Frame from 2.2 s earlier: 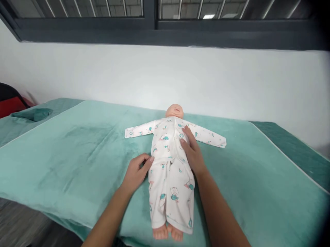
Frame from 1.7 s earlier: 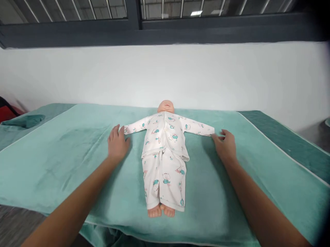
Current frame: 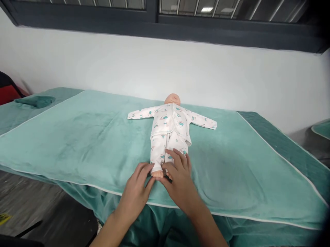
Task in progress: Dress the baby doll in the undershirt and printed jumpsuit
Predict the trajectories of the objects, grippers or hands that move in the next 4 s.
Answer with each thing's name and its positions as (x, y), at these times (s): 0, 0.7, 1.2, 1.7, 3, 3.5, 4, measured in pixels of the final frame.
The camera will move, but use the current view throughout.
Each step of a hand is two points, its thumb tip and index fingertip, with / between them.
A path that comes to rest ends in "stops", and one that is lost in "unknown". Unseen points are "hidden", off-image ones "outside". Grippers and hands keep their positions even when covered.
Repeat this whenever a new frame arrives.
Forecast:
white baby pants with teal print: (166, 150) (166, 157) (168, 151) stops
left hand: (153, 177)/(156, 165) (145, 178)/(150, 172) (137, 156)/(140, 161) (162, 119)/(160, 116) unknown
right hand: (159, 174)/(162, 172) (173, 179)/(177, 181) (190, 172)/(190, 175) (185, 119)/(180, 120) (181, 156)/(185, 142) (188, 167)/(194, 153) (148, 182)/(160, 146)

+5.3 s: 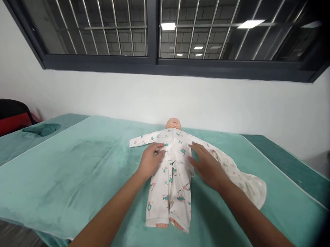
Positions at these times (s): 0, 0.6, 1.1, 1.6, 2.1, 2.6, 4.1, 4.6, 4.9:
left hand: (163, 150)/(166, 146) (169, 128)/(174, 127) (170, 128)/(174, 127) (170, 128)/(176, 126) (170, 129)/(176, 127) (169, 129)/(174, 130) (171, 135)/(175, 134) stops
right hand: (194, 154)/(192, 144) (178, 130)/(176, 129) stops

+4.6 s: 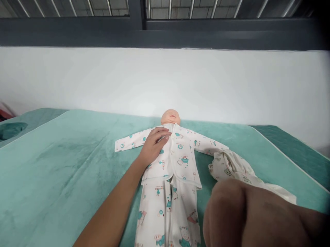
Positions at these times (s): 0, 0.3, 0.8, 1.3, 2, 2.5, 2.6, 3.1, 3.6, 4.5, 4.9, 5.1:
left hand: (169, 137)/(173, 136) (169, 137)/(173, 135) (169, 137)/(175, 134) (169, 138)/(175, 135) (168, 138)/(175, 137) (168, 140)/(178, 138) (168, 139)/(178, 138) (169, 143)/(173, 145) (172, 151)/(174, 153) stops

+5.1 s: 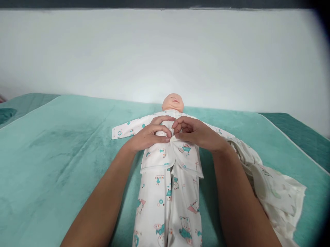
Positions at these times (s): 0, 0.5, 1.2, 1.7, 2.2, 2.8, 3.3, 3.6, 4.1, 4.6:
white baby shirt with teal print: (172, 142) (171, 142) (172, 141) (171, 137) (168, 136) (170, 138) stops
left hand: (171, 140)/(172, 141) (172, 140)/(170, 142) (163, 128)/(158, 133) (144, 133)/(143, 130) (125, 134)/(133, 129) (149, 122)/(153, 115) (138, 123)/(143, 117) (140, 122)/(144, 117) (143, 121)/(145, 116) (136, 121)/(139, 118)
right hand: (176, 136)/(174, 130) (175, 137)/(173, 133) (178, 122)/(181, 132) (197, 119)/(195, 119) (196, 121)/(190, 117) (211, 121)/(211, 119) (225, 137)/(224, 134) (201, 144)/(202, 138) (211, 144)/(206, 138) (197, 120)/(194, 117)

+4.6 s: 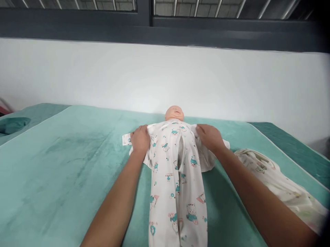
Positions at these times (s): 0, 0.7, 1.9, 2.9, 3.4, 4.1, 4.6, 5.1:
baby doll: (176, 156) (177, 158) (179, 153) (174, 153) (171, 153) (165, 148) stops
white baby shirt with teal print: (175, 143) (165, 145) (176, 145) (184, 145) (204, 151) (199, 152) stops
left hand: (145, 129)/(147, 126) (144, 128)/(146, 131) (147, 137)/(148, 124) unknown
right hand: (197, 127)/(194, 125) (150, 133)/(153, 131) (199, 132)/(199, 126) (206, 132)/(204, 131) (211, 134)/(206, 132) (212, 135)/(207, 132) stops

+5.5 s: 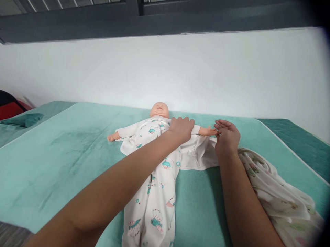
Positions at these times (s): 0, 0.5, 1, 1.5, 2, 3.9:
white baby pants with teal print: (154, 187) (147, 180) (145, 190) (142, 213) (144, 226) hidden
left hand: (187, 131)/(189, 126) (141, 129)/(142, 129) (148, 131)/(145, 132) (141, 145)/(135, 156) (138, 169)/(134, 171) outside/(131, 238)
right hand: (218, 130)/(219, 122) (173, 132)/(172, 128) (172, 133)/(174, 134) (176, 148)/(186, 156) (183, 172)/(188, 178) outside

